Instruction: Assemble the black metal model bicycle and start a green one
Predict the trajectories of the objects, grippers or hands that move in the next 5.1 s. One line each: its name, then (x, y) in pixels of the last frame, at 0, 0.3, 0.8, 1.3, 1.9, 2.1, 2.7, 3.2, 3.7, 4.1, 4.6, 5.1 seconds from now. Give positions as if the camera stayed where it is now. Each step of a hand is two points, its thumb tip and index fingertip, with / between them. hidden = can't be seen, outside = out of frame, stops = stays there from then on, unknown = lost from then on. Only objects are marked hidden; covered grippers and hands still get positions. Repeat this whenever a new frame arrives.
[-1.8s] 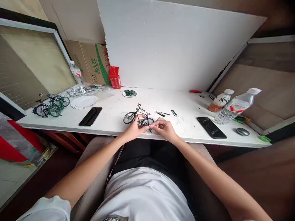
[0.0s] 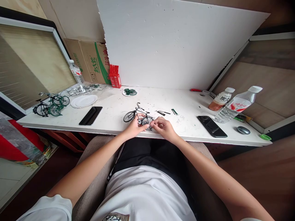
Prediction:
left hand: (151, 126)/(144, 117) (150, 126)/(145, 117) (150, 126)/(145, 117) (151, 126)/(145, 118) (151, 126)/(145, 117) (151, 126)/(145, 117) (150, 125)/(144, 117) (145, 118)/(141, 114) (143, 117)/(140, 114) (144, 118)/(141, 113) (145, 118)/(141, 113) (147, 120)/(141, 114)
right hand: (151, 124)/(150, 125) (151, 124)/(149, 125) (150, 124)/(150, 126) (150, 124)/(151, 126) (150, 124)/(151, 126) (150, 124)/(150, 126) (154, 119)/(153, 121) (162, 118)/(160, 116) (169, 116)/(166, 112) (169, 115)/(167, 115) (171, 115)/(170, 117) (162, 116)/(160, 115)

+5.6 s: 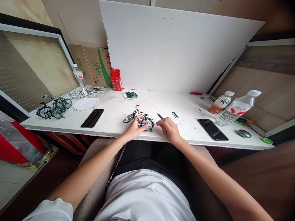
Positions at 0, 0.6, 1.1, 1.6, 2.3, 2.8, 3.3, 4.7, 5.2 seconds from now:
right hand: (160, 124)/(156, 125) (161, 125)/(155, 126) (162, 125)/(155, 125) (163, 124)/(155, 125) (158, 126)/(154, 128) (153, 128)/(159, 131) (154, 126)/(154, 127) (154, 128)/(156, 129) (155, 127)/(158, 132)

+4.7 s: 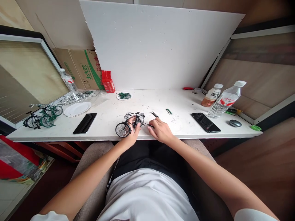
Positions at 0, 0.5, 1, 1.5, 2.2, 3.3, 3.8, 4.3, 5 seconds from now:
small black screwdriver: (149, 125) (149, 125) (148, 125) (149, 125) (148, 125) (147, 126) (147, 125) (150, 126) (163, 117)
right hand: (148, 126)/(150, 127) (150, 125)/(153, 130) (148, 127)/(150, 129) (149, 126)/(151, 129) (149, 127)/(151, 130) (146, 128)/(151, 130) (147, 126)/(149, 133) (148, 124)/(149, 131) (160, 117)/(161, 118)

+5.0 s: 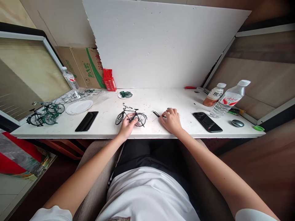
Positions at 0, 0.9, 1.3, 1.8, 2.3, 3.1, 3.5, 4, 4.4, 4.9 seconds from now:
black metal model bicycle: (131, 117) (134, 119) (134, 120) (135, 117) (136, 109) (130, 113) stops
left hand: (138, 118)/(135, 114) (142, 121)/(138, 113) (143, 122)/(140, 114) (141, 118)/(138, 113) (141, 113)/(139, 112) (136, 116)/(133, 109) (135, 117)/(130, 108) (135, 117)/(131, 107) (135, 116)/(131, 108) (136, 117)/(133, 109)
right hand: (162, 116)/(162, 117) (149, 125)/(146, 125) (148, 125)/(146, 127) (148, 121)/(149, 115) (146, 112)/(147, 115) (148, 116)/(142, 112) (158, 110)/(154, 105) (148, 108)/(146, 108) (146, 109)/(146, 110) (151, 117)/(150, 118)

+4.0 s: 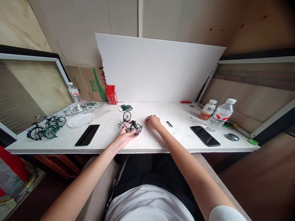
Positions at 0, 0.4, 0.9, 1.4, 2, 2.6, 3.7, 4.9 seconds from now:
left hand: (136, 131)/(131, 121) (136, 130)/(131, 121) (136, 130)/(134, 123) (136, 131)/(133, 123) (137, 131)/(134, 122) (137, 132)/(135, 123) (139, 134)/(138, 126) (140, 134)/(139, 127)
right hand: (148, 121)/(146, 122) (145, 122)/(145, 124) (151, 131)/(150, 132) (153, 128)/(152, 131) (153, 133)/(151, 136) (155, 131)/(150, 132) (146, 138)/(142, 137) (146, 137)/(143, 138)

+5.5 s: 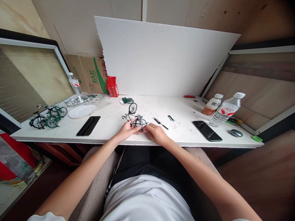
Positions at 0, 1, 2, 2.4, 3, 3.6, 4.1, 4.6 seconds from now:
left hand: (141, 127)/(139, 119) (142, 127)/(140, 120) (144, 132)/(139, 120) (143, 132)/(139, 120) (144, 134)/(141, 122) (144, 134)/(140, 123) (144, 134)/(141, 123) (144, 132)/(141, 123)

